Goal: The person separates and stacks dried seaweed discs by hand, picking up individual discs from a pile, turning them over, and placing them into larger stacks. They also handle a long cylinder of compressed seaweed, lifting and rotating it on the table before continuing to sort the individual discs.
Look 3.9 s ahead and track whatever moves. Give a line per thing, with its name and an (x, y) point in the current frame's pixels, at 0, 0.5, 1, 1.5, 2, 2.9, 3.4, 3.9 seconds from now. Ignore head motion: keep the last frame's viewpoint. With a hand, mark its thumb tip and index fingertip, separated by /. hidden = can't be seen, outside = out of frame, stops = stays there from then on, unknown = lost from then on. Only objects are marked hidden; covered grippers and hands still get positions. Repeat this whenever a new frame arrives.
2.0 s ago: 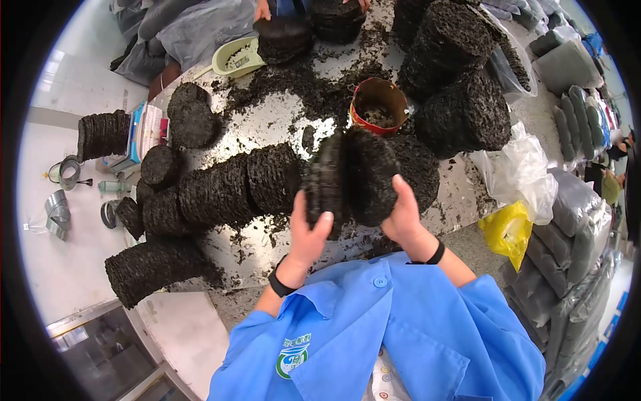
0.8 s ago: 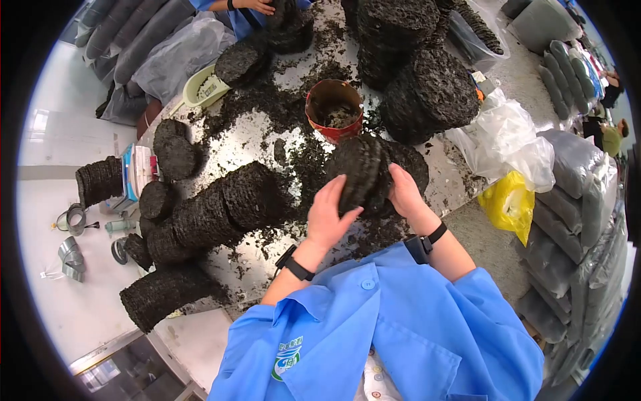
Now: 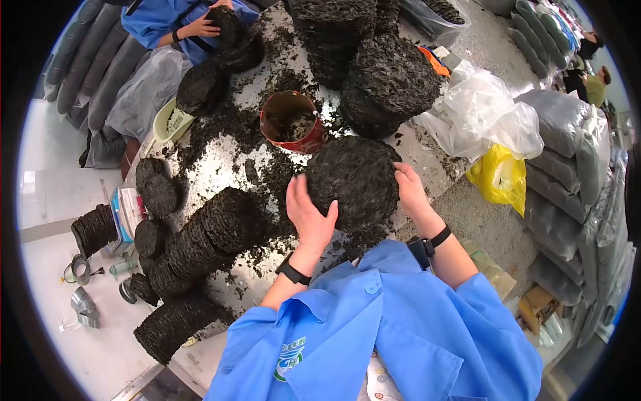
stack of dried seaweed discs: (359, 198) (359, 198) (359, 198) (359, 198) (348, 195) (321, 237) (324, 243) (308, 255)
left hand: (329, 202)/(312, 179) (348, 205)/(353, 179) (352, 206)/(358, 180) (351, 205)/(356, 181) (300, 211)/(295, 208) (276, 248)/(279, 241) (288, 254)/(288, 247) (297, 269)/(281, 247)
right hand: (395, 172)/(391, 163) (403, 154)/(406, 147) (364, 147)/(367, 145) (405, 138)/(402, 138) (391, 177)/(380, 170) (362, 196)/(351, 190) (363, 211)/(356, 206) (345, 248)/(352, 219)

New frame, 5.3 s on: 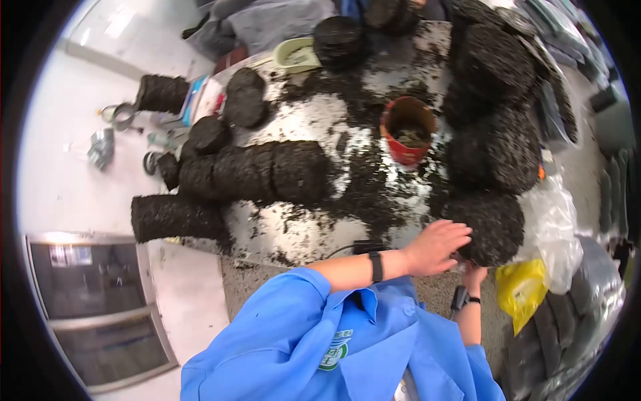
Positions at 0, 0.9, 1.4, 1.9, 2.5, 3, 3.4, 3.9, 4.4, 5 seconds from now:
long stack of dried seaweed discs: (272, 172) (268, 172) (247, 204) (253, 214) stops
dried seaweed disc: hidden hidden hidden (235, 221) (223, 220) (314, 186) (350, 203) (313, 195) stops
dried seaweed disc: hidden hidden hidden hidden hidden (238, 218) (243, 217) (227, 217) (234, 205) (343, 137)
left hand: (449, 262)/(463, 236) (228, 181)/(220, 176) (215, 248)/(214, 229) (223, 231)/(215, 211) (203, 235)/(214, 214) (204, 225)/(216, 213) (203, 226)/(216, 214) (206, 227)/(219, 215) (203, 213)/(224, 202) (231, 222)/(234, 207)
right hand: (483, 257)/(480, 250) (286, 179)/(319, 164) (327, 220)/(324, 214) (254, 265)/(237, 222) (236, 266)/(224, 216) (343, 213)/(347, 197) (380, 216)/(394, 212) (229, 250)/(225, 219) (256, 237)/(232, 215) (358, 162)/(364, 144)

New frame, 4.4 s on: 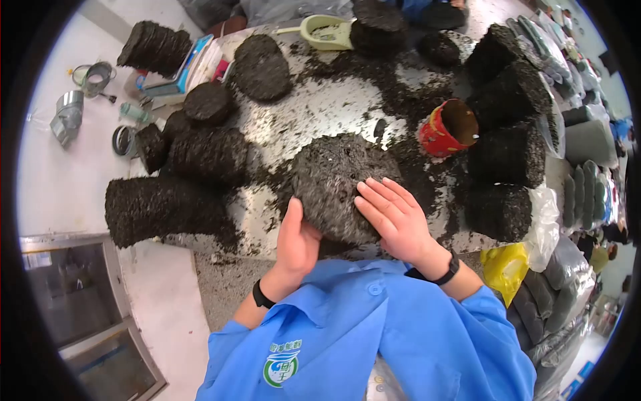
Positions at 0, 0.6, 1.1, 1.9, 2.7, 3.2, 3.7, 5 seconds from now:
dried seaweed disc: (346, 187) (456, 129) (409, 183) hidden hidden hidden hidden hidden
dried seaweed disc: hidden hidden (322, 186) (411, 186) (411, 186) hidden hidden hidden
dried seaweed disc: hidden hidden hidden (334, 189) (335, 200) (442, 179) (436, 192) hidden
dried seaweed disc: hidden hidden hidden hidden hidden (336, 194) (383, 199) (430, 193)
left hand: (292, 200)/(317, 184) (341, 210)/(338, 190) (269, 223)/(305, 192) (283, 205)/(301, 191) (301, 218)/(286, 189) (302, 214)/(286, 186) (307, 214)/(284, 180) (325, 212)/(292, 182)
right hand: (376, 227)/(358, 200) (475, 154)/(474, 139) (326, 246)/(329, 198) (410, 219)/(426, 196) (338, 257)/(343, 206) (461, 217)/(457, 205) (401, 236)/(410, 217) (363, 249)/(383, 207)

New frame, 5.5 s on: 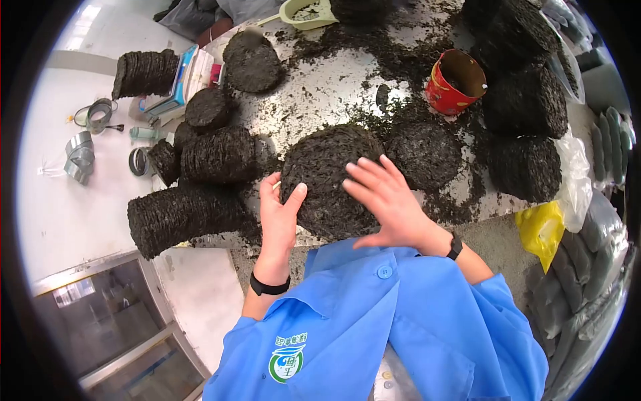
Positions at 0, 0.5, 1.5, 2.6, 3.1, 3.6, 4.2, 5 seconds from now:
dried seaweed disc: (335, 180) (421, 147) hidden hidden hidden hidden hidden hidden
dried seaweed disc: hidden (335, 173) (444, 146) hidden hidden hidden hidden hidden
dried seaweed disc: hidden hidden hidden (404, 161) (453, 148) (427, 149) hidden hidden
dried seaweed disc: hidden hidden hidden hidden (343, 167) (329, 173) (379, 113) (512, 87)
left hand: (301, 186)/(282, 171) (324, 200)/(281, 173) (309, 198)/(278, 180) (385, 175)/(385, 157) (349, 195)/(342, 180) (308, 205)/(289, 194) (345, 152)/(341, 138) (491, 113)/(493, 107)
right hand: (365, 215)/(356, 183) (416, 192)/(436, 153) (485, 169)/(471, 163) (481, 167)/(477, 153) (469, 174)/(469, 157) (357, 172)/(364, 131) (443, 147)/(433, 126) (509, 118)/(501, 104)

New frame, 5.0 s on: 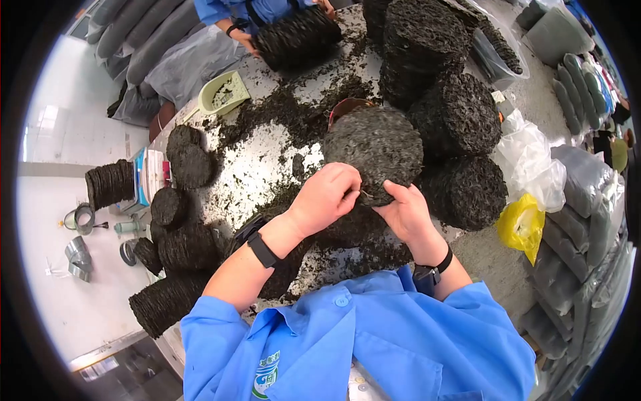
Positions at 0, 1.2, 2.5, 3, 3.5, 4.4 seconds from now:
dried seaweed disc: (373, 155) (412, 135) (396, 111) (399, 112) (394, 143) (315, 223)
left hand: (356, 193)/(354, 188) (358, 129)/(359, 131) (359, 128)/(358, 129) (376, 140)/(373, 135) (331, 115)/(327, 117) (247, 280)/(229, 271)
right hand: (387, 183)/(379, 166) (421, 165)/(417, 151) (392, 147)/(389, 137) (395, 146)/(392, 137) (389, 176)/(393, 149) (291, 290)/(261, 268)

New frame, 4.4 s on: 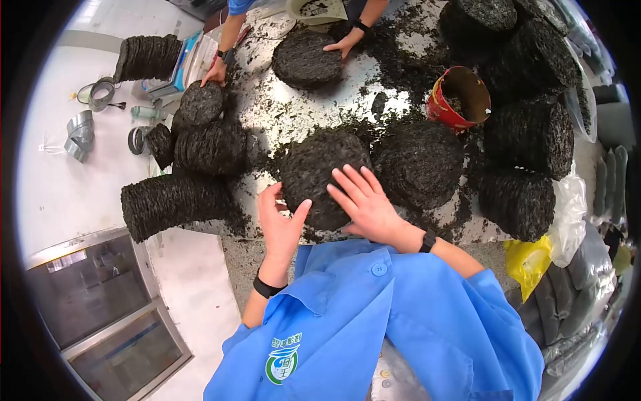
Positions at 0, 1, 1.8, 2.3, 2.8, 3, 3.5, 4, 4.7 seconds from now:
dried seaweed disc: (325, 176) (406, 169) hidden hidden hidden hidden hidden hidden hidden
dried seaweed disc: hidden (326, 197) (413, 165) hidden hidden hidden hidden hidden hidden
dried seaweed disc: hidden hidden (322, 182) (417, 167) (412, 170) (412, 170) hidden hidden hidden
dried seaweed disc: hidden hidden hidden (320, 176) (322, 177) (333, 171) (415, 167) hidden hidden
dried seaweed disc: hidden hidden hidden hidden hidden hidden (327, 176) (422, 162) (424, 171)
left hand: (300, 201)/(279, 183) (290, 194)/(291, 180) (301, 188)/(280, 171) (303, 197)/(275, 176) (278, 187)/(283, 177) (293, 188)/(285, 173) (300, 184)/(285, 171) (299, 188)/(276, 176) (276, 191)/(284, 174)
right hand: (352, 230)/(333, 191) (374, 220)/(367, 197) (345, 231)/(340, 185) (425, 192)/(449, 172) (343, 225)/(338, 186) (361, 211)/(354, 180) (366, 222)/(375, 180) (438, 187)/(448, 174) (322, 215)/(321, 178)

